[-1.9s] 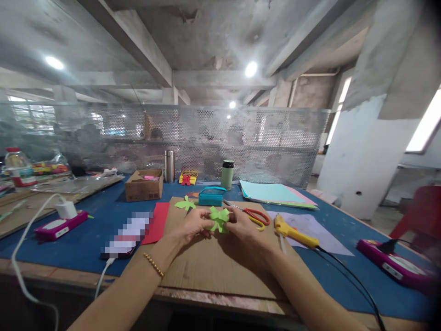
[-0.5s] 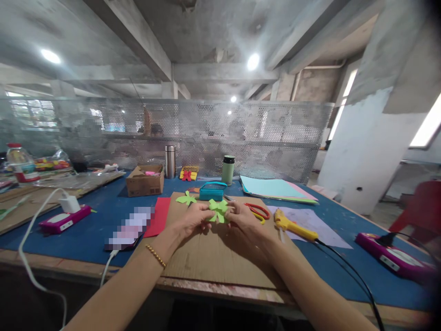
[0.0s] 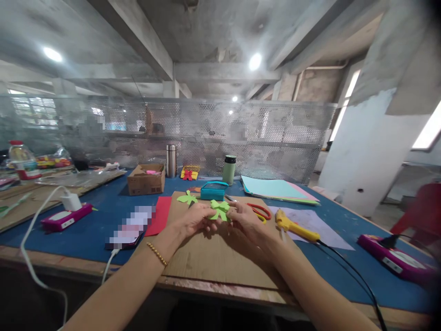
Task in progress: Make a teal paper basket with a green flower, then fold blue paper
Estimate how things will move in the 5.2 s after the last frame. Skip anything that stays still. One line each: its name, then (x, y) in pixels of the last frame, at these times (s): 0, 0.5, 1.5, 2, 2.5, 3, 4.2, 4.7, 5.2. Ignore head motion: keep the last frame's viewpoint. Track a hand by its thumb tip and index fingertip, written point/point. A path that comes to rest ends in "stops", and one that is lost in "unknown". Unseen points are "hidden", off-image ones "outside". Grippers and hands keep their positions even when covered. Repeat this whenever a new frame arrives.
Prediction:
green layered paper flower: (220, 210) (219, 211) (225, 215) (224, 215) (224, 215) (222, 220) (223, 219) (224, 217) (220, 212)
left hand: (220, 214)/(218, 215) (218, 217)/(216, 217) (221, 226)/(225, 221) (221, 227)/(226, 221) (224, 222)/(224, 220) (222, 219)/(218, 218) (218, 222)/(222, 221) (218, 224)/(222, 221) (217, 218)/(219, 214)
right hand: (225, 218)/(222, 211) (266, 204)/(262, 200) (224, 215)/(221, 203) unknown

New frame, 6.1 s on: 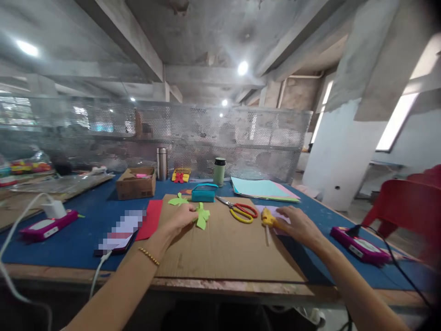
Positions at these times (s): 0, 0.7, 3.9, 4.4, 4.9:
teal paper basket: (203, 194) (205, 194) (214, 199) stops
yellow hot glue gun: (275, 222) (272, 221) (238, 203) stops
left hand: (198, 219)/(194, 218) (192, 196)/(194, 194) (209, 200)/(204, 203) stops
right hand: (276, 217)/(274, 214) (280, 226)/(271, 217) (234, 208)/(233, 210) (234, 208)/(230, 204) (234, 208)/(230, 205)

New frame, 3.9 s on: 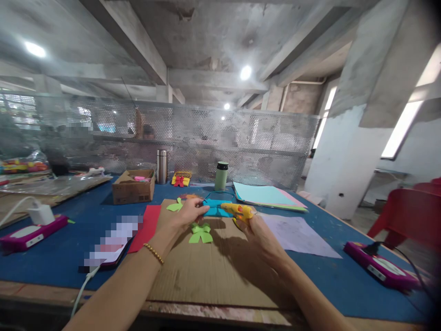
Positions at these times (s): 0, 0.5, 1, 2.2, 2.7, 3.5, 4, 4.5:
green layered paper flower: (201, 233) (201, 233) (201, 233) (201, 233) (201, 233) (201, 231) (199, 232) (214, 211)
teal paper basket: (216, 207) (217, 207) (216, 208) (217, 207) (215, 203) (207, 196) (208, 198) (212, 198)
yellow hot glue gun: (243, 213) (243, 213) (243, 213) (246, 210) (291, 219) (293, 239) stops
left hand: (210, 208)/(205, 211) (209, 208)/(205, 211) (210, 208)/(206, 211) (210, 207)/(205, 211) (210, 203)/(202, 206) (201, 197)/(197, 198) (203, 198)/(198, 201) (206, 201)/(200, 203)
right hand: (238, 219)/(237, 220) (238, 219)/(233, 214) (237, 218)/(234, 214) (240, 217)/(237, 219) (290, 224)/(287, 224) (214, 225)/(214, 231) (208, 230)/(207, 233) (222, 209)/(222, 213)

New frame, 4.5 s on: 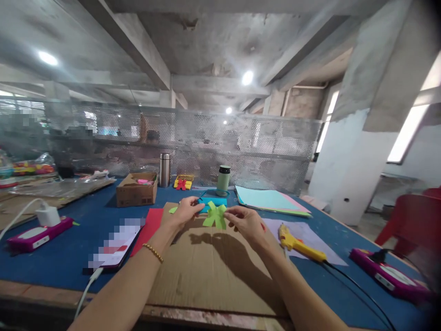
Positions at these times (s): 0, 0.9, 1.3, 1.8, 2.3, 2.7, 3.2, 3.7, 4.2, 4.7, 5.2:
left hand: (208, 205)/(202, 206) (212, 211)/(209, 212) (212, 212)/(209, 212) (212, 212)/(208, 213) (212, 212)/(209, 213) (212, 212)/(209, 213) (212, 213)/(209, 214) (211, 213)/(209, 213) stops

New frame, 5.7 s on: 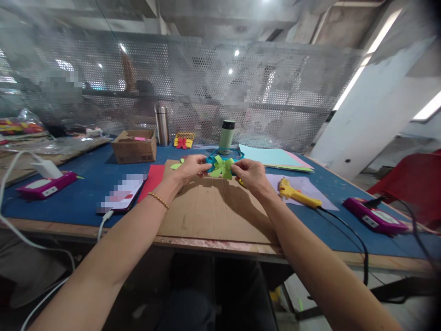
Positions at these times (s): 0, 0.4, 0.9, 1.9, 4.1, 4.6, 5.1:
green layered paper flower: (223, 167) (222, 166) (222, 163) (218, 163) (211, 162) stops
teal paper basket: (223, 163) (222, 164) (222, 160) (218, 160) (212, 160) stops
left hand: (213, 166)/(211, 167) (213, 166)/(210, 166) (212, 164)/(209, 164) (210, 162)/(215, 160) (201, 152)/(204, 156) stops

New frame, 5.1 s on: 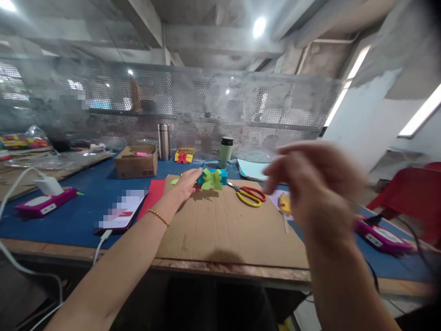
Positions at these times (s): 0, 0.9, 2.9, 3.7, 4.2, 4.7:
green layered paper flower: (212, 179) (215, 184) (183, 158) (184, 159) (182, 158) (180, 158)
teal paper basket: (213, 177) (216, 182) (186, 158) (187, 158) (183, 158) (178, 157)
left hand: (203, 169)/(206, 172) (209, 174)/(211, 178) (183, 151)/(179, 152) (187, 152)/(183, 154) unknown
right hand: (258, 160)/(249, 159) (229, 182)/(230, 186) (223, 188)/(218, 187) (221, 190)/(215, 190) (222, 190)/(217, 192) unknown

